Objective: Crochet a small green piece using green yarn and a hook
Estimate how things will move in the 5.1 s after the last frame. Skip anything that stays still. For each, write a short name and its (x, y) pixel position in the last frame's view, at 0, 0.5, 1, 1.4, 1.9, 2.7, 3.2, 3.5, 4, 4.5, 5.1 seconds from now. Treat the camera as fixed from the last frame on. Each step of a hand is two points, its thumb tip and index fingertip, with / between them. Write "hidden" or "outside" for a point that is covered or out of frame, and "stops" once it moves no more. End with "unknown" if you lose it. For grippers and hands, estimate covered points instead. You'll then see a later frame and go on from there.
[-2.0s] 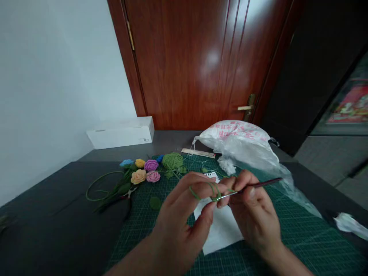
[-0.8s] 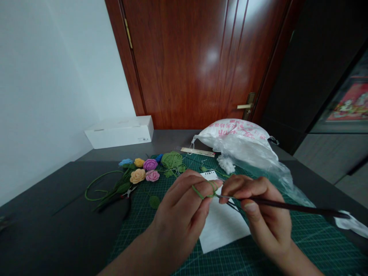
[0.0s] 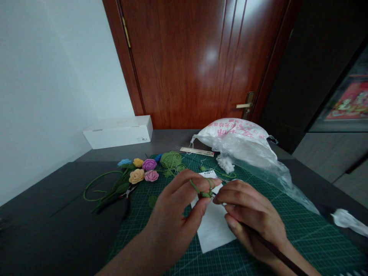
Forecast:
crochet hook with dark red handle: (256, 235) (249, 235) (227, 235) (247, 232) (245, 229) (248, 181) (237, 181) (232, 184) (242, 241) (258, 190) (244, 187)
small green crochet piece: (205, 195) (205, 196) (213, 201) (207, 191) (209, 191) (215, 197) (217, 205) (215, 202) (217, 204) (217, 214) (214, 204)
left hand: (204, 198)/(221, 190) (208, 203)/(217, 185) (214, 205)/(213, 193) (210, 196)/(205, 166) (210, 195)/(210, 165) (215, 199)/(220, 181) (218, 208)/(219, 187) (217, 202)/(217, 186) (218, 205)/(215, 178) (218, 215)/(220, 189) (219, 204)/(213, 170)
right hand: (224, 217)/(217, 218) (227, 219)/(227, 225) (224, 211)/(214, 230) (223, 209)/(223, 218) (221, 206)/(225, 219) (243, 176)/(237, 189) (233, 175)/(235, 189) (224, 180)/(228, 194) (221, 207)/(221, 216) (255, 190)/(249, 195) (236, 186)/(230, 194)

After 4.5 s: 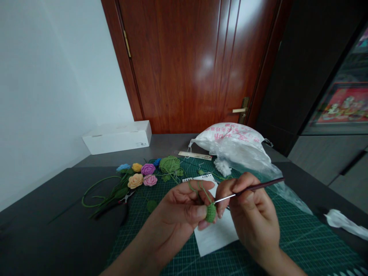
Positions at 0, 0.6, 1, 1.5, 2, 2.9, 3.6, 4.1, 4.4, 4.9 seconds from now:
crochet hook with dark red handle: (247, 190) (236, 188) (240, 185) (242, 184) (261, 196) (248, 235) (229, 193) (234, 191) (246, 192) (265, 222)
small green crochet piece: (210, 213) (208, 204) (210, 204) (211, 205) (210, 205) (207, 200) (207, 200) (210, 206) (209, 202) (208, 198)
left hand: (211, 214)/(214, 190) (213, 205)/(208, 173) (212, 202)/(211, 191) (213, 204)/(210, 201) (214, 207)/(213, 194) (212, 204)/(209, 182) (204, 204)/(211, 195) (203, 204)/(223, 199) (202, 202)/(216, 199) (199, 199)/(213, 200)
right hand: (245, 191)/(240, 195) (228, 187)/(224, 195) (234, 187)/(227, 190) (240, 187)/(232, 190) (246, 204)/(237, 201) (227, 217)/(213, 206) (230, 193)/(222, 199) (237, 192)/(228, 199) (243, 196)/(233, 199) (235, 217)/(229, 211)

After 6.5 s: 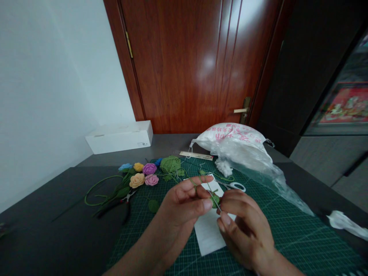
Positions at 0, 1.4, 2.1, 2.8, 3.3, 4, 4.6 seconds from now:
crochet hook with dark red handle: (231, 228) (240, 181) (232, 240) (243, 189) (244, 192) (250, 186) (266, 223)
small green crochet piece: (215, 201) (208, 200) (215, 203) (210, 213) (212, 203) stops
left hand: (216, 202)/(213, 181) (211, 200)/(211, 188) (217, 203)/(215, 182) (214, 214)/(216, 189) (216, 201)/(213, 175) (212, 203)/(209, 200) (213, 204)/(209, 195)
right hand: (222, 212)/(217, 216) (231, 180)/(226, 191) (218, 207)/(217, 211) (245, 187)/(238, 195) (229, 196)/(223, 196) (242, 194)/(235, 192) (236, 222)/(227, 215)

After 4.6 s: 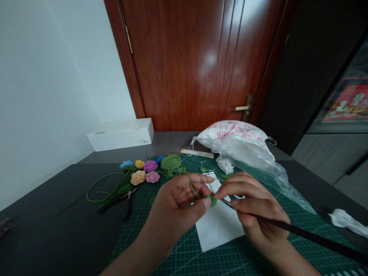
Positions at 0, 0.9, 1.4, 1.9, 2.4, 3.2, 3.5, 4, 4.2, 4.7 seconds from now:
crochet hook with dark red handle: (270, 222) (250, 234) (253, 188) (267, 207) (241, 195) (228, 189) (229, 199) (230, 203) stops
small green crochet piece: (212, 201) (213, 202) (218, 206) (213, 222) (207, 211) (206, 215) (199, 210) (198, 213) (199, 214) (202, 209)
left hand: (215, 201)/(211, 192) (220, 208)/(215, 191) (222, 213)/(219, 191) (220, 220)/(209, 200) (212, 211)/(200, 192) (207, 189)/(205, 194) (205, 189)/(199, 193) (200, 192)/(197, 192) (200, 191)/(198, 193) (210, 197)/(199, 190)
right hand: (239, 220)/(229, 213) (232, 215)/(222, 202) (242, 192)/(235, 193) (242, 214)/(233, 209) (216, 199)/(217, 197) (209, 200)/(212, 198) (207, 203)/(205, 202) (207, 206)/(208, 203) (205, 210)/(206, 205) (205, 205)/(210, 202)

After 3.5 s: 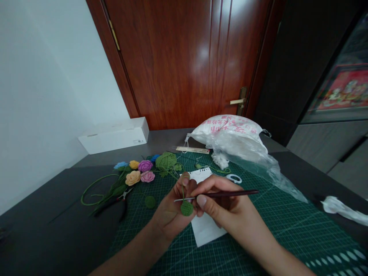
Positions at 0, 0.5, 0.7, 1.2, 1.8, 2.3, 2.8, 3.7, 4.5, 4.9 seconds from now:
crochet hook with dark red handle: (216, 195) (217, 199) (217, 201) (218, 199) (220, 189) (219, 188) (222, 182) (226, 187) (228, 193) (226, 188)
small green crochet piece: (186, 209) (186, 212) (187, 213) (190, 207) (195, 193) (196, 189) (194, 192) (196, 191) stops
left hand: (192, 187)/(188, 191) (187, 191)/(187, 191) (187, 189)/(187, 192) (197, 195)/(188, 189) (197, 195)/(191, 176) (200, 195)/(197, 173) (201, 197)/(201, 176) (197, 194)/(199, 174) (201, 193)/(200, 173) (201, 193)/(202, 174)
right hand: (194, 202)/(193, 200) (194, 204)/(195, 202) (192, 208)/(194, 204) (193, 204)/(199, 200) (197, 191)/(203, 186) (198, 190)/(204, 187) (201, 189)/(206, 187) (202, 190)/(207, 187) (201, 192)/(208, 189) (202, 190)/(210, 188)

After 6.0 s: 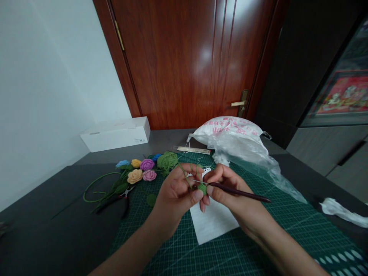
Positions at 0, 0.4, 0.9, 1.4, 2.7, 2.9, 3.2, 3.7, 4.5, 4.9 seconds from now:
crochet hook with dark red handle: (231, 191) (230, 189) (229, 187) (231, 186) (231, 187) (231, 187) (230, 182) (229, 181) (232, 180) (232, 186)
left hand: (208, 193)/(201, 175) (208, 195)/(202, 178) (208, 198)/(205, 183) (210, 200)/(206, 178) (214, 201)/(206, 182) (213, 199)/(206, 182) (211, 198)/(205, 181) (210, 197)/(206, 179) (206, 189)/(207, 173) (205, 187)/(206, 173)

